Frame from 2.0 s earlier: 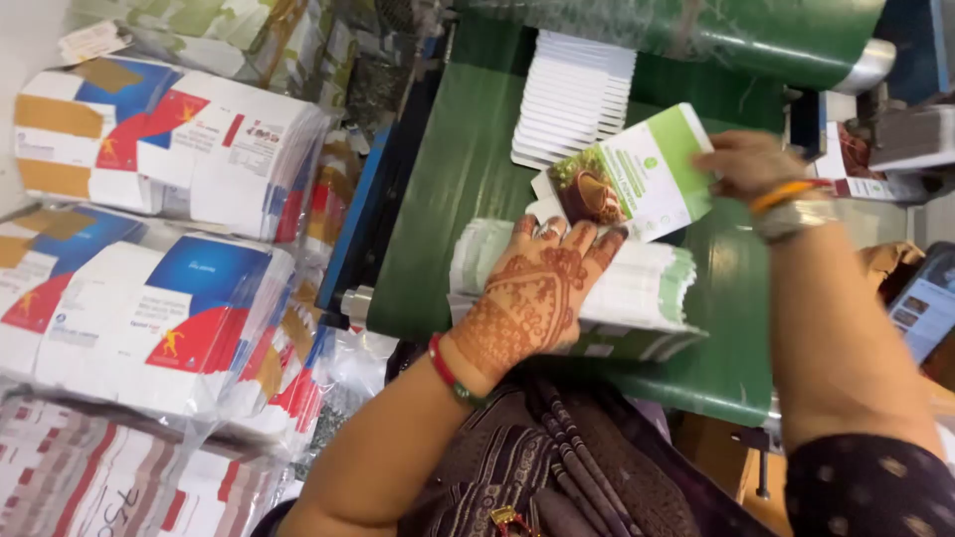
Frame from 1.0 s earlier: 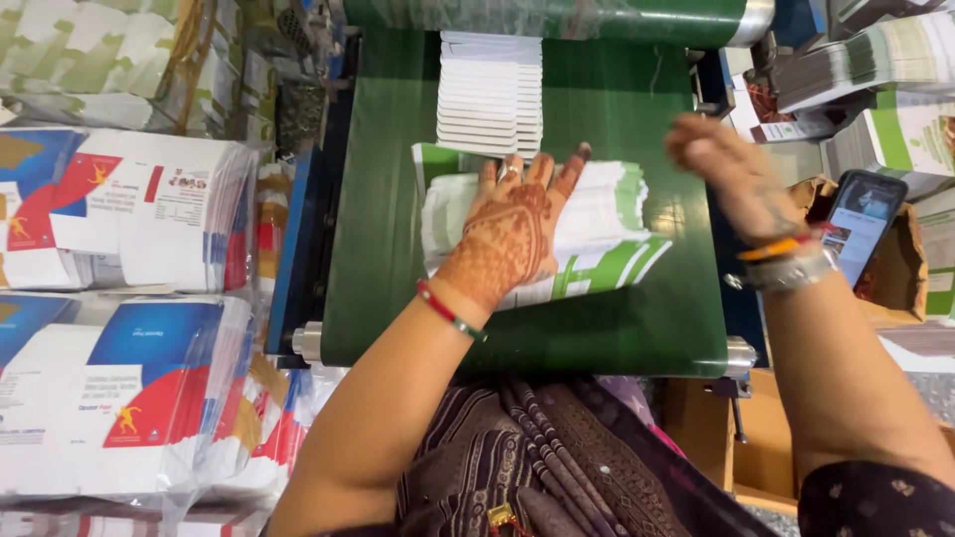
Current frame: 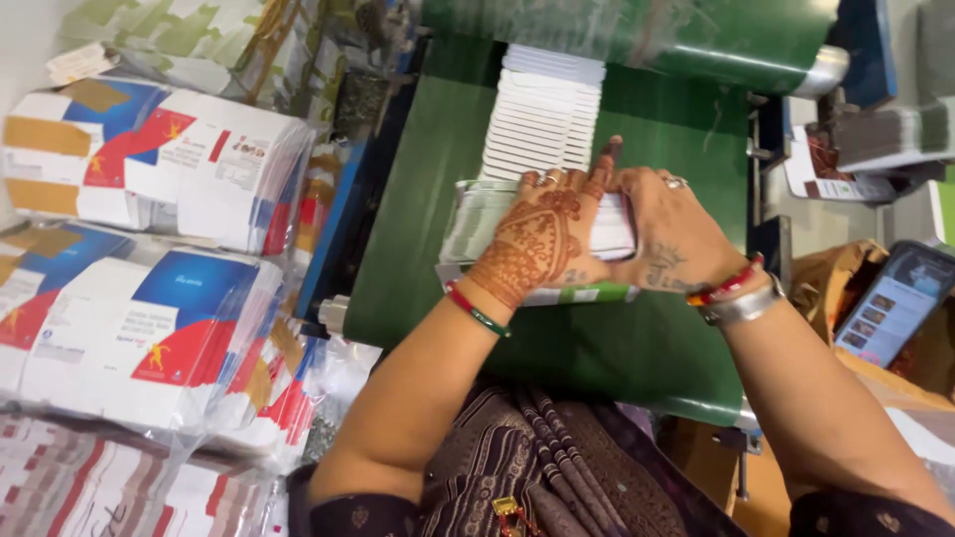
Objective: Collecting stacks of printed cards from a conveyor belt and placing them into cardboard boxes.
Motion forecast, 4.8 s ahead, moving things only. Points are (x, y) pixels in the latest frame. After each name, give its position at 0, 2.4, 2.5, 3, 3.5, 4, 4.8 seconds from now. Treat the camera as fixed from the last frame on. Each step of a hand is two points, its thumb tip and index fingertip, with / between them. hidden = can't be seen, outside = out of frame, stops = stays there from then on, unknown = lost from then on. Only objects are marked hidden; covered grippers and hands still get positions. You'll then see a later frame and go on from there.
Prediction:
stack of green-and-white printed cards: (540, 239) (577, 252) (576, 254) (570, 265) (563, 268) (574, 229) (543, 255)
yellow rubber band: hidden hidden hidden hidden (612, 226) (744, 163) (613, 208)
left hand: (612, 270)/(603, 154) (565, 285)/(580, 193) (569, 284)/(591, 187) (570, 287)/(611, 190) (565, 298)/(604, 209) (560, 262)/(625, 158) (490, 279)/(484, 238)
right hand: (596, 270)/(616, 184) (841, 259)/(843, 271) (748, 218)/(753, 207) (626, 181)/(625, 179) (622, 244)/(612, 247) (731, 182)/(719, 96) (569, 292)/(570, 196)

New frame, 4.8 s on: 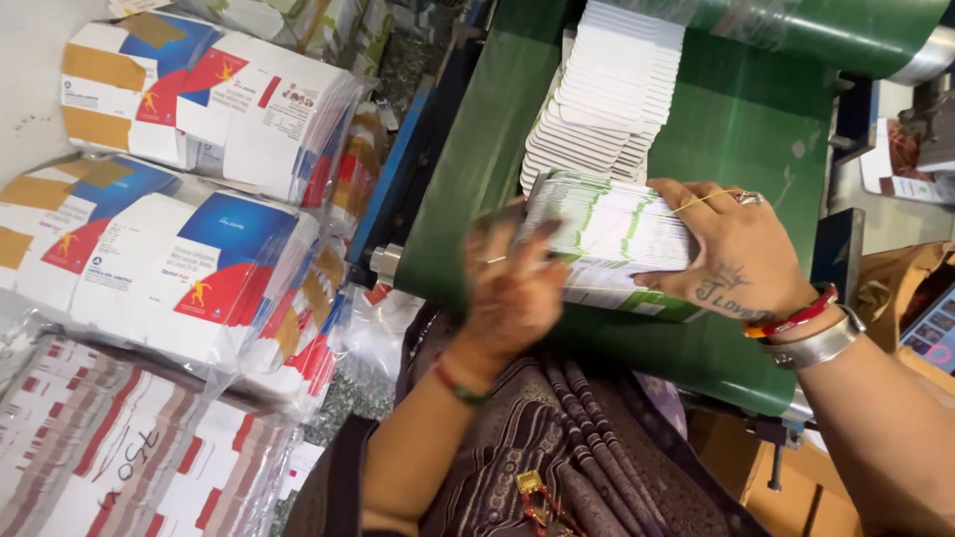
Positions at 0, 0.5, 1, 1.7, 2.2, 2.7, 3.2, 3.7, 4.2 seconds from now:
stack of green-and-white printed cards: (619, 242) (609, 253) (616, 265) (682, 287) (864, 311) outside outside outside outside
stack of green-and-white printed cards: hidden hidden hidden hidden hidden (521, 247) (521, 247) (557, 252) (694, 304)
left hand: (558, 262)/(559, 217) (518, 225)/(541, 151) (492, 254)/(491, 217) (606, 354)/(600, 209) (867, 370)/(933, 216) (430, 304)/(430, 282) (416, 303)/(421, 280) (524, 166)/(534, 178) (649, 313)/(627, 273)
right hand: (639, 284)/(656, 181) (643, 296)/(656, 188) (648, 317)/(660, 202) (767, 392)/(862, 256) (821, 413)/(790, 336) outside (872, 231)/(840, 241) (634, 202)/(592, 202) (759, 304)/(723, 289)

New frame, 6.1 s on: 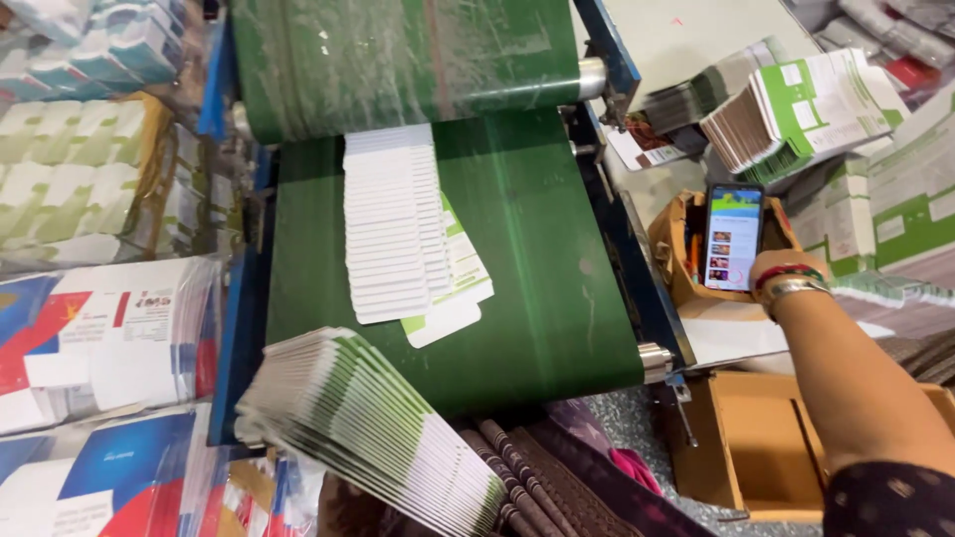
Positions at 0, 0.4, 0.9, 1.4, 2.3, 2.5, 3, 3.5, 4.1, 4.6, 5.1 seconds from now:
stack of green-and-white printed cards: hidden (425, 411) (516, 401) (523, 404) (549, 457) (390, 340) (486, 381) (404, 306) (478, 319) (748, 102) (574, 157)
green rubber band: hidden hidden hidden hidden (560, 322) (536, 363) (540, 359) hidden hidden hidden hidden
right hand: (769, 280)/(773, 278) (767, 258)/(778, 253) (539, 423)/(532, 401) (587, 327)/(594, 301) (639, 244)/(601, 240) (632, 370)/(551, 328) (569, 475)/(524, 334) (538, 461)/(516, 399) (581, 392)/(603, 320) (766, 173)/(835, 130) (651, 200)/(652, 191)

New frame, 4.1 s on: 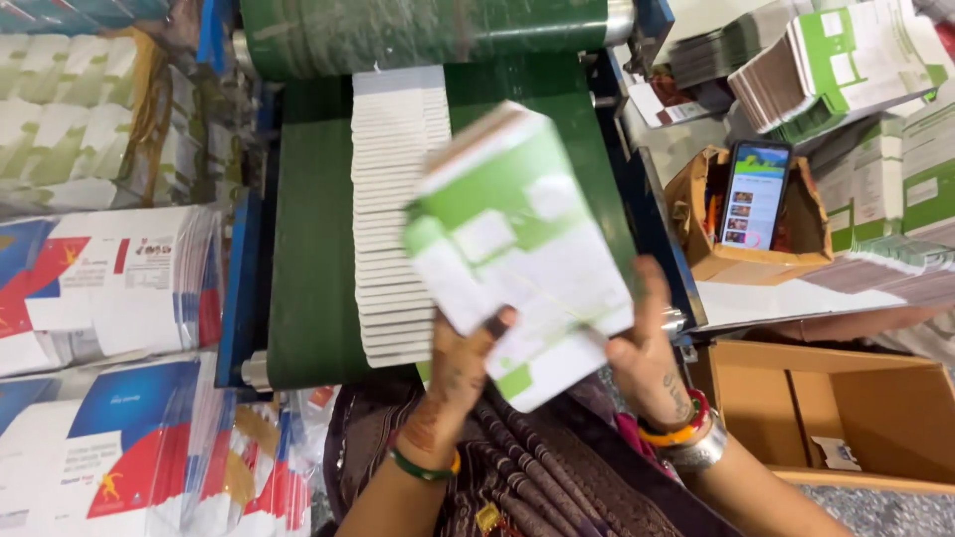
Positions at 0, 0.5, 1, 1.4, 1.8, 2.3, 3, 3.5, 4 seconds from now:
stack of green-and-white printed cards: (519, 254) (821, 13) (631, 79) stops
stack of green-and-white printed cards: (395, 224) (395, 224) (395, 224) (411, 256) (404, 203) (395, 197) (402, 194) (427, 213) (473, 268)
left hand: (510, 311)/(497, 269) (385, 393)/(379, 386) (358, 385)/(382, 356) (391, 329)/(386, 310) (379, 205)/(380, 191) (387, 218)/(370, 199) (374, 202)/(381, 183) (389, 140)/(399, 149) (459, 269)/(432, 250)
right hand: (609, 340)/(630, 268) (809, 112)/(893, 62) (683, 142)/(684, 133) (479, 305)/(486, 272) (474, 181)/(450, 172) (460, 199)/(470, 173) (475, 155)/(448, 162) (473, 129)/(460, 153) (533, 209)/(500, 210)

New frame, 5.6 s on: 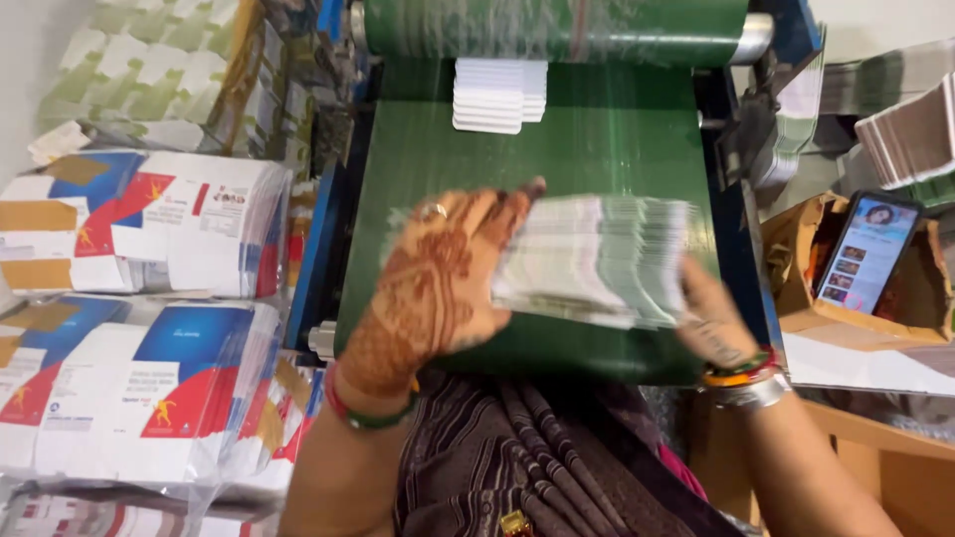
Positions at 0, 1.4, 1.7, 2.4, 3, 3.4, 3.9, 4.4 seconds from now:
stack of green-and-white printed cards: (575, 261) (521, 209) (509, 211) (516, 211) (516, 221) (486, 228) (502, 207) (502, 228)
red rubber band: hidden hidden hidden (554, 129) (626, 169) hidden hidden hidden
left hand: (518, 301)/(521, 175) (511, 240)/(515, 140) (513, 242)/(515, 144) (509, 239)/(542, 131) (520, 232)/(564, 143) (525, 239)/(544, 139) (520, 232)/(535, 113) (484, 210)/(487, 179)
right hand: (672, 271)/(651, 253) (881, 323)/(885, 321) (905, 291)/(908, 288) (568, 126)/(579, 124) (702, 180)/(658, 170) (538, 166)/(598, 72) (561, 224)/(551, 135) (525, 251)/(510, 167)

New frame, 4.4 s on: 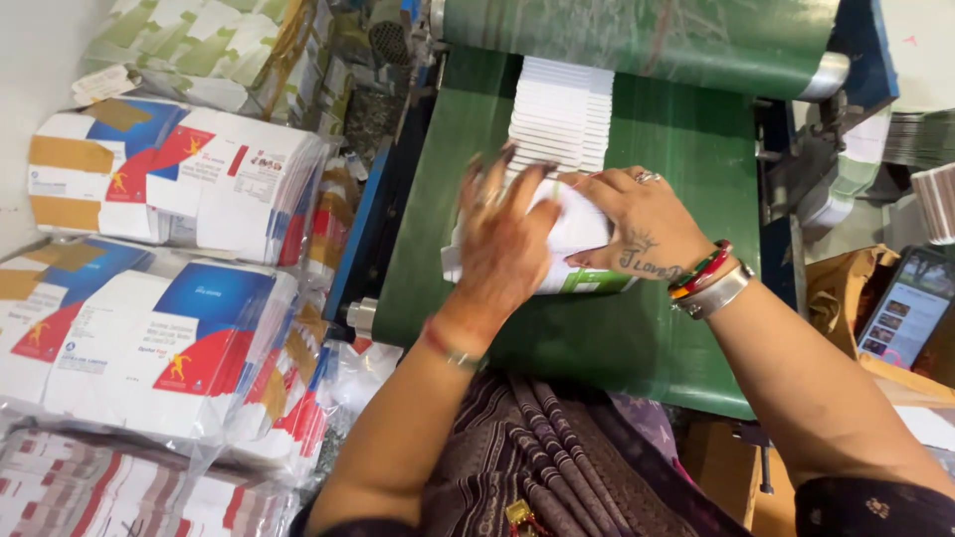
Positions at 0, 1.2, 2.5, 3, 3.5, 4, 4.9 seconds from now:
stack of green-and-white printed cards: (552, 239) (549, 254) (577, 259) (528, 270) (863, 290) outside hidden
left hand: (538, 218)/(549, 187) (470, 267)/(471, 216) (547, 293)/(541, 198) (504, 344)/(495, 260) (585, 223)/(596, 185) (443, 238)/(427, 234) (452, 247)/(439, 233)
right hand: (572, 266)/(572, 177) (588, 288)/(576, 194) (701, 239)/(700, 212) (595, 305)/(623, 210) (883, 373)/(875, 329) outside (905, 370)/(906, 373)

